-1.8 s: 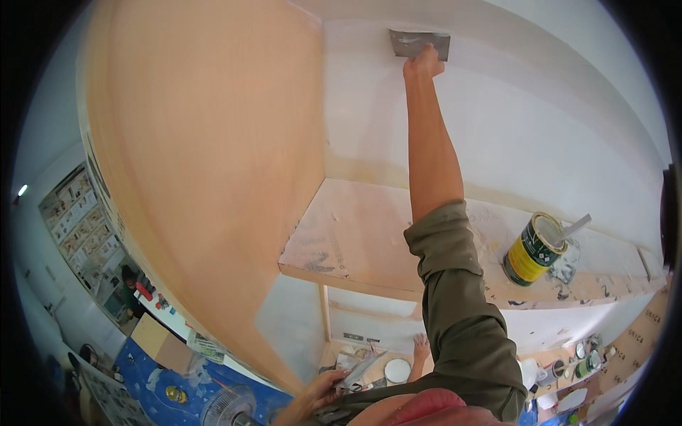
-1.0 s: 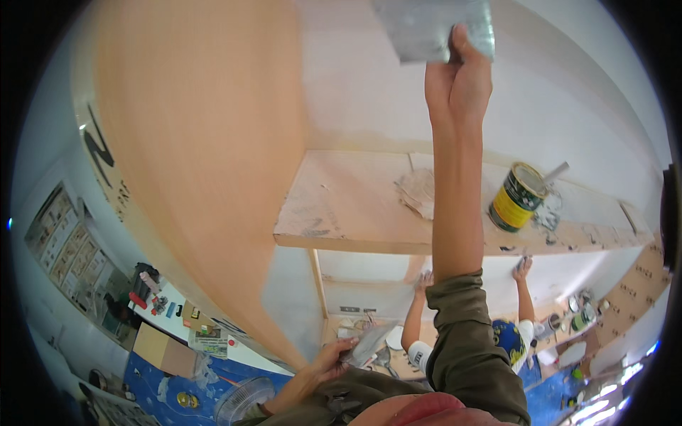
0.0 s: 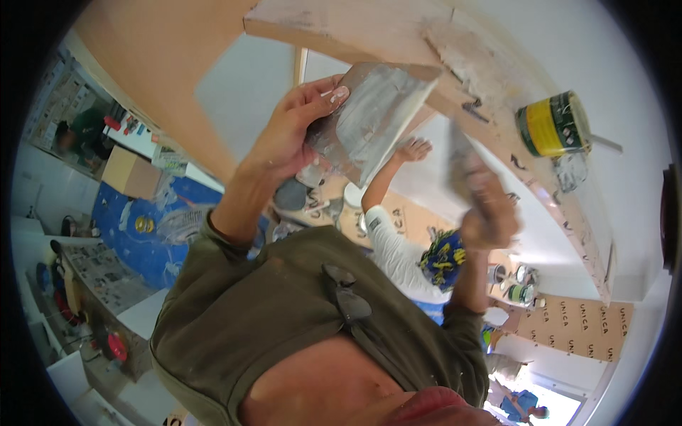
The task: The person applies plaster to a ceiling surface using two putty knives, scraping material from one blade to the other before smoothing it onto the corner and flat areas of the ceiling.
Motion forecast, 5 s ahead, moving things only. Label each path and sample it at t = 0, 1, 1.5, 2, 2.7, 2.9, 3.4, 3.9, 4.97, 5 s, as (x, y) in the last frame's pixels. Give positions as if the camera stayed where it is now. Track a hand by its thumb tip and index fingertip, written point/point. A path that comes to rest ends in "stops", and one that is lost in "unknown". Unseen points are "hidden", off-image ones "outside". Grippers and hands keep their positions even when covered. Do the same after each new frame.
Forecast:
metal putty blade: (462, 165) (362, 195) (521, 130) hidden hidden hidden hidden hidden hidden hidden
metal putty blade: (373, 119) (322, 215) (308, 199) (351, 181) (338, 165) (332, 163) (331, 174) (324, 178) (331, 186) (329, 186)
left hand: (335, 94)/(369, 87) (333, 202)/(340, 209) (304, 178)/(310, 182) (341, 171)/(351, 179) (328, 166)/(341, 168) (321, 164)/(333, 166) (314, 175)/(323, 178) (311, 174)/(317, 178) (320, 186)/(326, 187) (314, 186)/(322, 187)
right hand: (458, 184)/(468, 173) (377, 190)/(363, 164) (550, 144)/(547, 104) unknown

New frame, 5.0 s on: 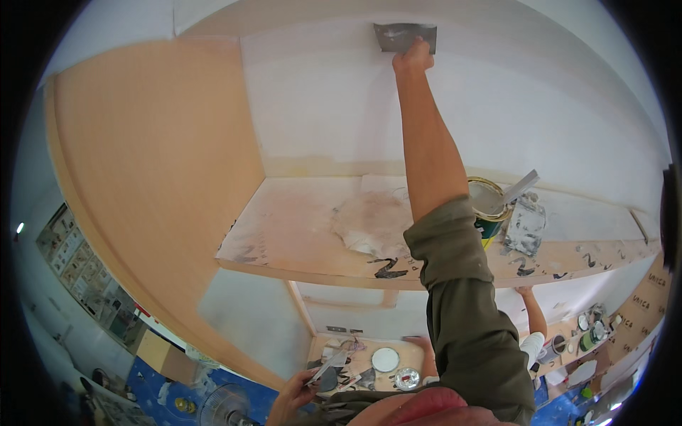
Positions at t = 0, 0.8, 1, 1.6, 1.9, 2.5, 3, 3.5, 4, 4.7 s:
metal putty blade: (405, 37) (401, 17) (405, 8) (607, 52) (506, 72) (516, 138) (503, 166) (425, 124) (452, 55) (446, 29)
metal putty blade: (327, 367) (296, 368) (297, 370) (319, 370) (335, 367) (287, 321) (460, 213) (352, 188) (309, 218) (248, 257)
green and yellow can with stir stick: (487, 211) (487, 211) (487, 211) (487, 211) (487, 211) (487, 211) (487, 214) (389, 180) (349, 200) (347, 200)
left hand: (315, 370)/(322, 369) (285, 370)/(289, 371) (283, 372)/(287, 375) (304, 371)/(313, 372) (323, 369)/(332, 367) (305, 311)/(315, 315) (446, 212)/(458, 201) (361, 175)/(362, 162) (307, 199)/(311, 201) (250, 258)/(263, 264)
right hand: (417, 40)/(421, 39) (417, 18)/(420, 18) (421, 9)/(425, 4) unknown

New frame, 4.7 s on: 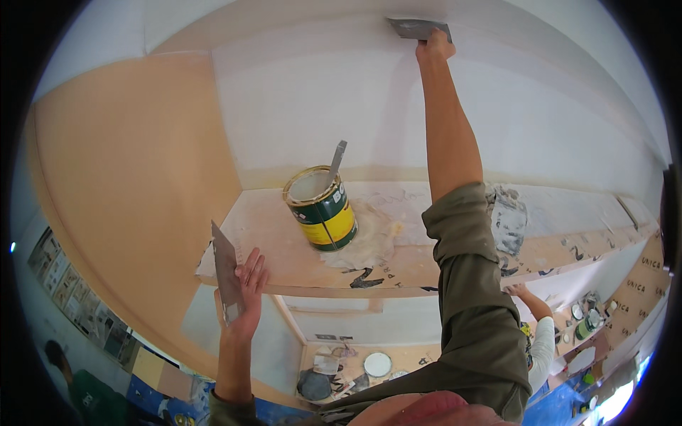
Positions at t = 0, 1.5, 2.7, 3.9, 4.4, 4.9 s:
metal putty blade: (419, 29) (393, 30) (466, 126) (389, 376) (377, 385) (468, 247)
metal putty blade: (226, 272) (205, 335) (304, 347) (363, 376) (365, 391) (366, 376)
left hand: (228, 272)/(241, 277) (202, 342)/(217, 339) (284, 342)/(298, 331) (362, 356)/(372, 358) (365, 377)/(372, 382) (349, 370)/(353, 372)
right hand: (435, 29)/(439, 31) (408, 29)/(414, 35) (516, 127)/(499, 109) (404, 372)/(394, 369) (392, 381)/(383, 373) (496, 231)/(496, 213)

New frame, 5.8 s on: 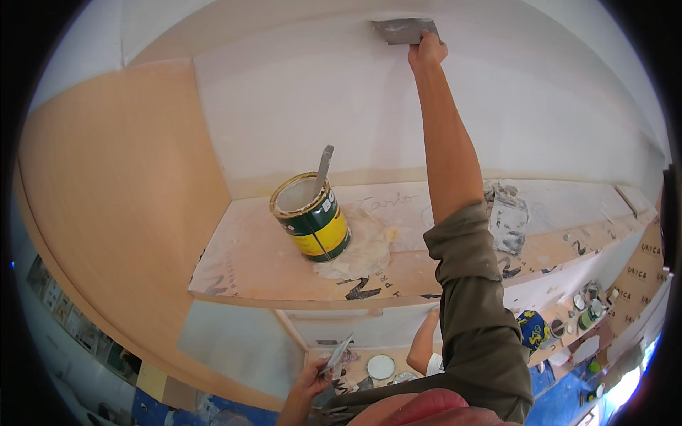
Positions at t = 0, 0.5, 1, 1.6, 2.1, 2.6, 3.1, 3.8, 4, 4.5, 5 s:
metal putty blade: (405, 31) (406, 21) (413, 12) outside outside (399, 6) outside (400, 12) (390, 27) (372, 36) (356, 19)
metal putty blade: (337, 356) (334, 355) (334, 357) (332, 365) (333, 372) (333, 379) (331, 379) (338, 377) (334, 379) (321, 381) (313, 375)
left hand: (328, 358)/(336, 357) (325, 357)/(333, 358) (324, 359)/(332, 360) (321, 368)/(332, 367) (320, 374)/(327, 375) (320, 380)/(328, 381) (318, 383)/(326, 383) (325, 380)/(334, 379) (321, 382)/(330, 381) (309, 384)/(319, 383) (301, 380)/(311, 379)
right hand: (424, 32)/(431, 34) (422, 21)/(428, 19) (434, 14)/(437, 10) outside outside (431, 8)/(435, 1) outside (429, 17)/(431, 11) (412, 29)/(414, 22) (390, 37)/(394, 36) (377, 19)/(379, 20)

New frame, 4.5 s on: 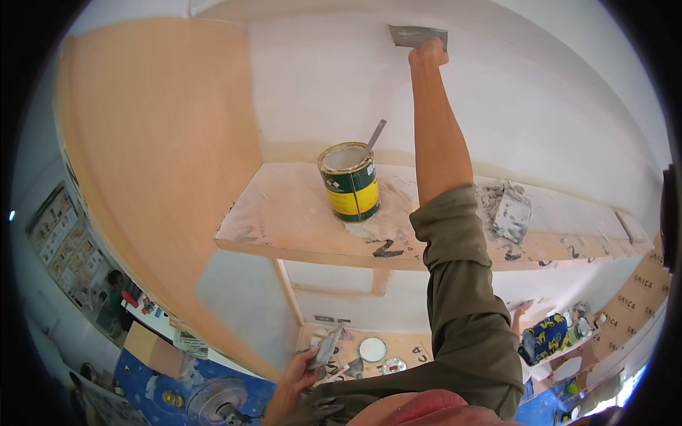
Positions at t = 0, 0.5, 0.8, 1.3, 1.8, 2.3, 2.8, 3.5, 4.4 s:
metal putty blade: (418, 37) (406, 20) (411, 14) (448, 2) (456, 30) (537, 45) (453, 42) (449, 30) (590, 73)
metal putty blade: (326, 347) (319, 340) (322, 346) (325, 352) (340, 354) (342, 351) (339, 345) (335, 337) (336, 352)
left hand: (314, 349)/(324, 349) (307, 344)/(316, 344) (310, 346)/(319, 345) (315, 355)/(325, 355) (325, 355)/(336, 355) (328, 354)/(339, 353) (327, 348)/(337, 348) (324, 336)/(332, 337) (323, 348)/(334, 349)
right hand: (434, 41)/(436, 41) (425, 24)/(426, 24) (435, 14)/(434, 12) (481, 4)/outside (483, 36)/(481, 29) (563, 65)/(559, 41) (470, 47)/(470, 49) (466, 36)/(466, 34) (604, 98)/(603, 76)

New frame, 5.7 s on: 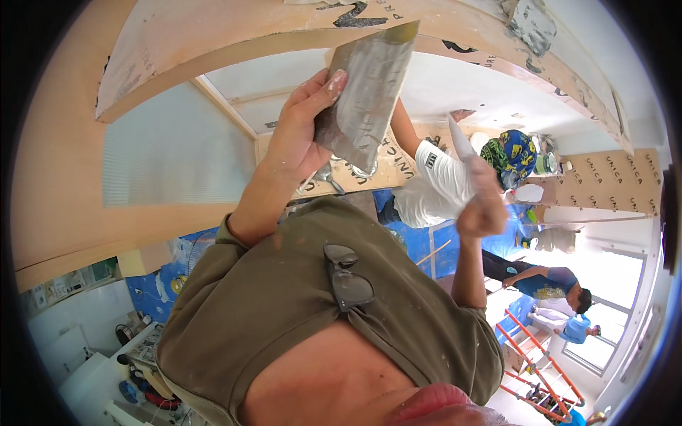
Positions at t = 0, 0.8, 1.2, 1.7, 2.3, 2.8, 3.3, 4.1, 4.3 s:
metal putty blade: (464, 147) (512, 142) (503, 124) (444, 153) (461, 161) (460, 147) (457, 139) (440, 141) (450, 136)
metal putty blade: (368, 96) (419, 203) (427, 185) (360, 127) (366, 146) (351, 142) (343, 141) (363, 126) (370, 121)
left hand: (339, 81)/(363, 75) (403, 172)/(414, 167) (405, 153)/(417, 153) (335, 106)/(346, 100) (337, 143)/(342, 133) (327, 143)/(330, 143) (321, 146)/(322, 135) (337, 125)/(335, 117) (345, 107)/(349, 98)
right hand: (478, 182)/(482, 176) (522, 127)/(507, 109) (513, 125)/(491, 99) (465, 146)/(484, 128) (463, 206)/(486, 194) (485, 183)/(508, 155) (489, 173)/(506, 137) (452, 167)/(454, 137) (471, 149)/(472, 137)

